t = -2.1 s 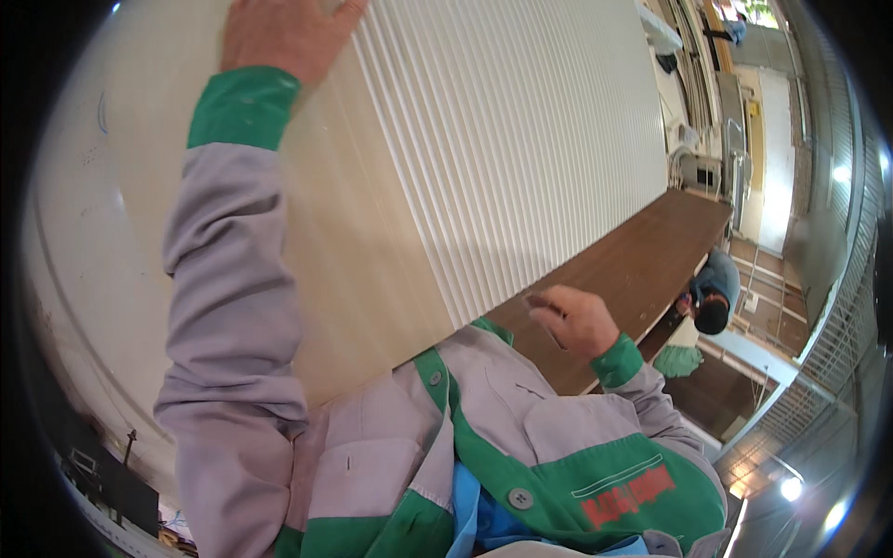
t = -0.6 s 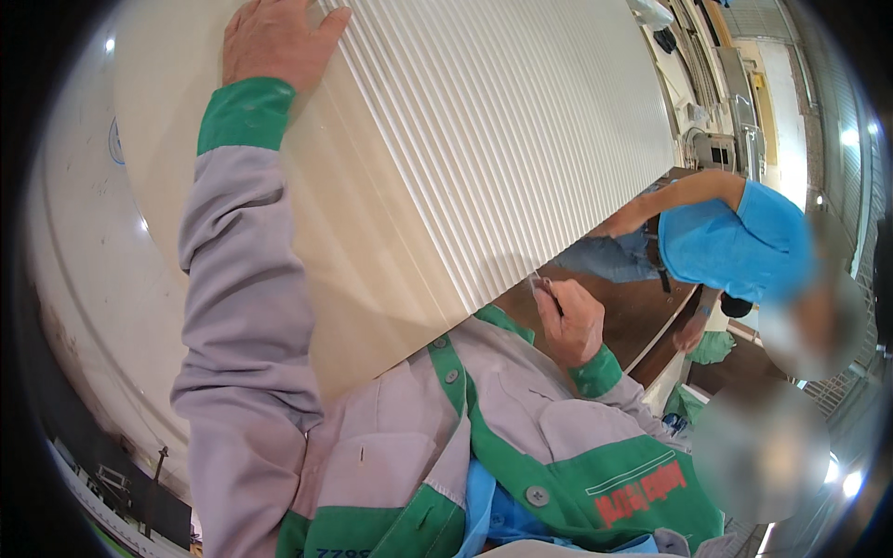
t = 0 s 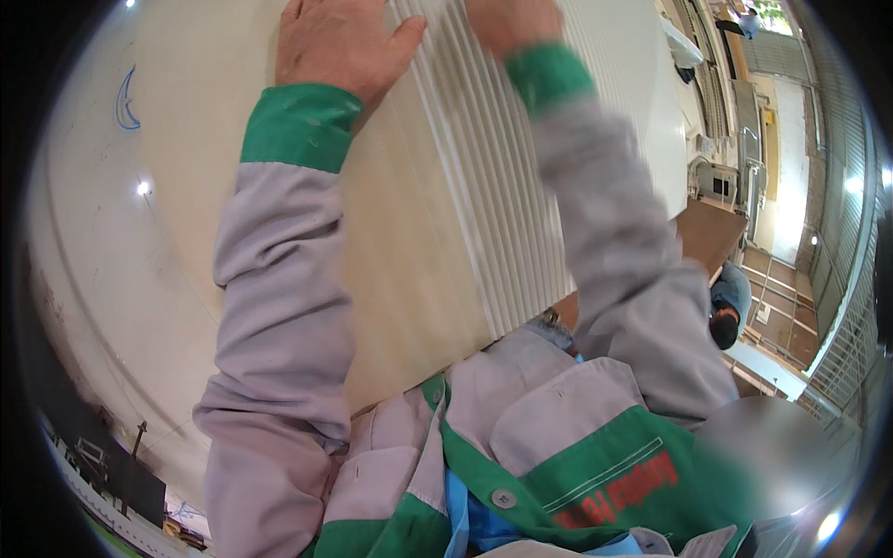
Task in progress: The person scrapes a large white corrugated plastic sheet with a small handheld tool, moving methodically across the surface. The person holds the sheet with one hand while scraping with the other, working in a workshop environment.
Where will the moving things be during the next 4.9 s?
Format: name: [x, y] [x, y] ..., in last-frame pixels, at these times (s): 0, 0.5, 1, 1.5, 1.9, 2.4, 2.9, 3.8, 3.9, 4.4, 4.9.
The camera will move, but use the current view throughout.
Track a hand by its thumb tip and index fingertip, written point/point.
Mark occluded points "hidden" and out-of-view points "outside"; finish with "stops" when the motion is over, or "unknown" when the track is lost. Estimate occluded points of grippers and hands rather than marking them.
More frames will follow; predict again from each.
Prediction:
small dark brown scraping tool: [548, 294] [541, 276] [543, 294] [544, 311] [538, 294] [542, 297] [546, 300] outside [493, 96] [538, 321] [467, 21]
left hand: [410, 16]/outside [402, 17]/outside [406, 14]/outside [404, 19]/outside [406, 15]/outside [412, 15]/outside [398, 12]/outside [367, 23]/outside [366, 63]/[337, 15] [363, 358]/[315, 316] [344, 350]/[300, 323]
right hand: outside [536, 266]/[538, 262] outside [538, 309]/[543, 311] [535, 296]/[543, 303] outside [542, 294]/[542, 286] outside/[470, 1] [490, 104]/[502, 111] [532, 328]/[537, 330] [462, 26]/[478, 35]

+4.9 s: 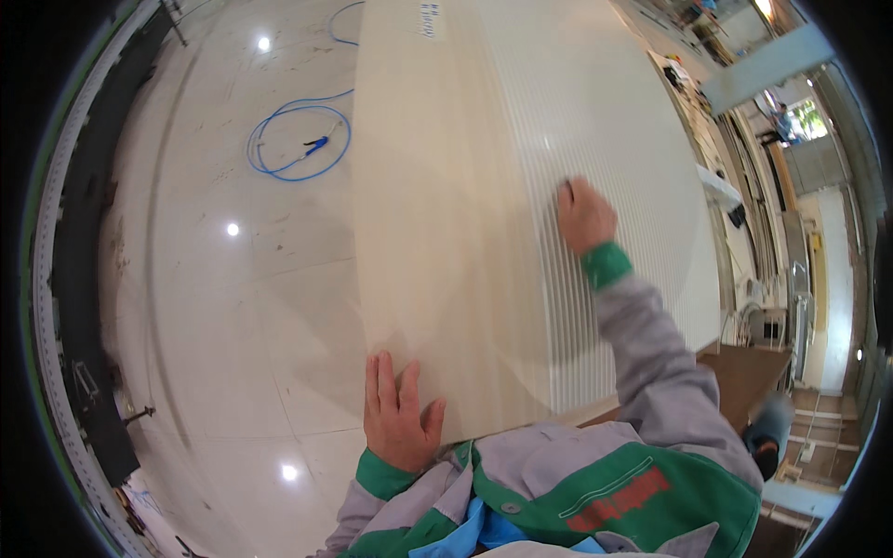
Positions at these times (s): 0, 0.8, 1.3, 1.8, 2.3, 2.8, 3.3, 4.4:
small dark brown scraping tool: [567, 184] [588, 407] [526, 51] [579, 300] [589, 409] [552, 111] [553, 130] hidden
left hand: [438, 401]/[413, 367] [443, 406]/[415, 366] [439, 404]/[416, 372] [431, 397]/[405, 363] [437, 400]/[414, 363] [428, 406]/[394, 374] [414, 396]/[373, 362] [406, 394]/[378, 359]
right hand: [563, 187]/[572, 195] [587, 404]/[588, 403] [528, 55]/[531, 58] [576, 304]/[582, 307] [584, 414]/[588, 418] [548, 114]/[557, 120] [550, 135]/[557, 138] [540, 93]/[547, 95]

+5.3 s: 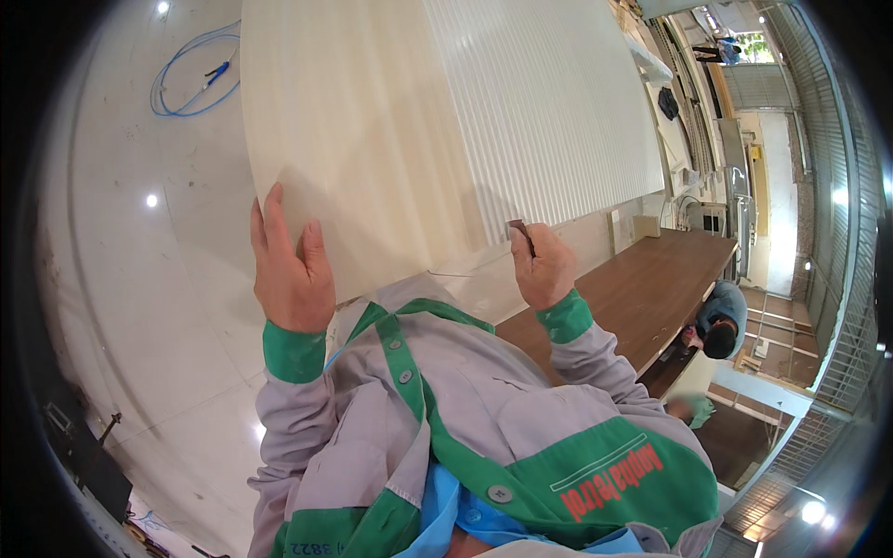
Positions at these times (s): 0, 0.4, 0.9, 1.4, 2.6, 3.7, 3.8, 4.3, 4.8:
small dark brown scraping tool: [518, 227] [471, 26] outside [511, 217] [502, 203] outside outside [496, 182] outside
left hand: [312, 222]/[280, 185] [316, 235]/[278, 197] [310, 235]/[256, 217] [336, 232]/[258, 204] [331, 225]/[254, 197] [346, 259]/[272, 220] [343, 258]/[273, 219] [333, 236]/[269, 196] [339, 243]/[267, 209]
right hand: [517, 233]/[525, 240] [464, 25]/[476, 37] outside [508, 213]/[515, 223] [499, 204]/[511, 213] outside outside [491, 173]/[502, 187] outside

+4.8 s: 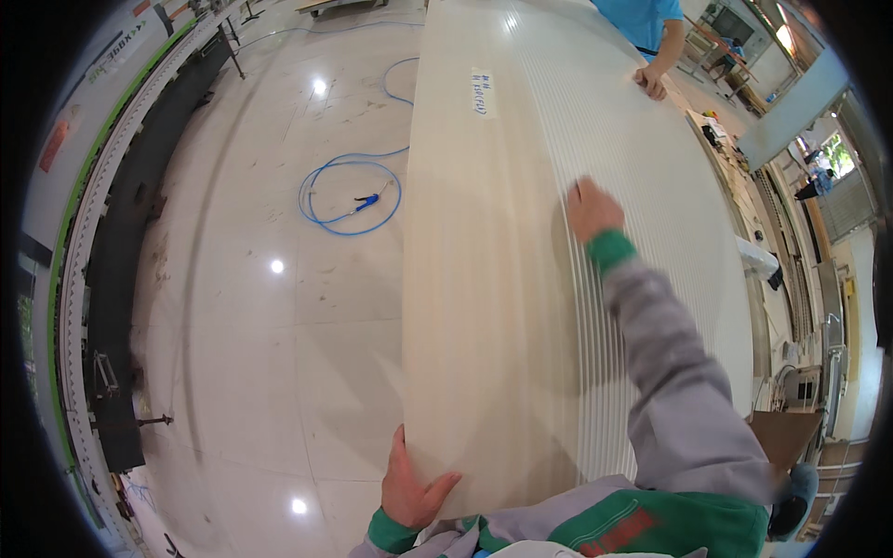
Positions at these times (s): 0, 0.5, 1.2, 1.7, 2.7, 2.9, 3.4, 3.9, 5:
small dark brown scraping tool: [576, 186] [577, 229] [598, 505] [592, 364] [591, 442] [586, 249] [566, 172] [587, 489] [555, 134]
left hand: [458, 475]/[404, 425] [447, 463]/[396, 413] [452, 285]/[400, 253] [445, 250]/[394, 230] [447, 258]/[396, 232] [452, 262]/[397, 234] [445, 255]/[396, 231] [442, 234]/[393, 216] [442, 259]/[399, 235]
right hand: [574, 190]/[581, 195] [576, 235]/[583, 239] [591, 505]/[598, 512] [588, 366]/[596, 371] [589, 440]/[596, 452] [581, 249]/[591, 259] [564, 177]/[571, 180] [584, 490]/[591, 500] [553, 135]/[561, 139]

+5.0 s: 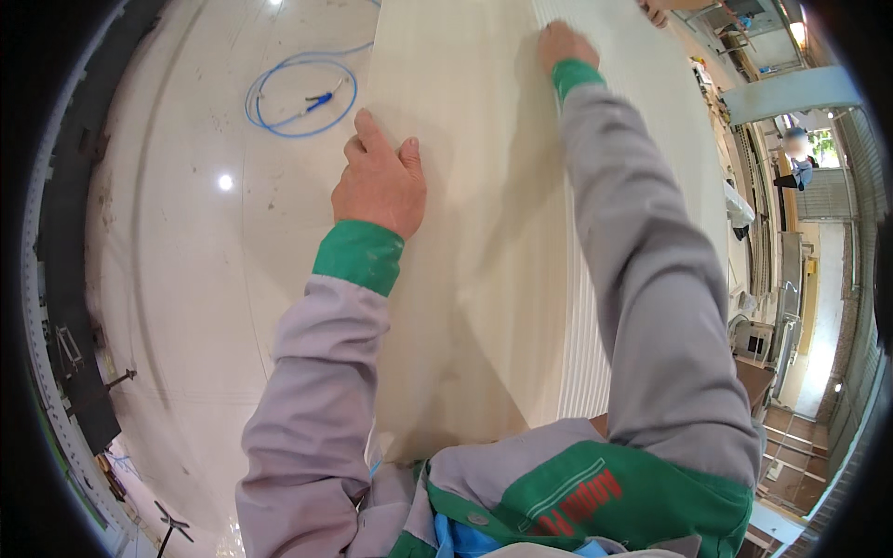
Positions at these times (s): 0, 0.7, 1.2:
small dark brown scraping tool: [547, 29] [575, 278] hidden
right hand: [545, 30]/[552, 36] [570, 278]/[576, 289] [550, 20]/[553, 23]

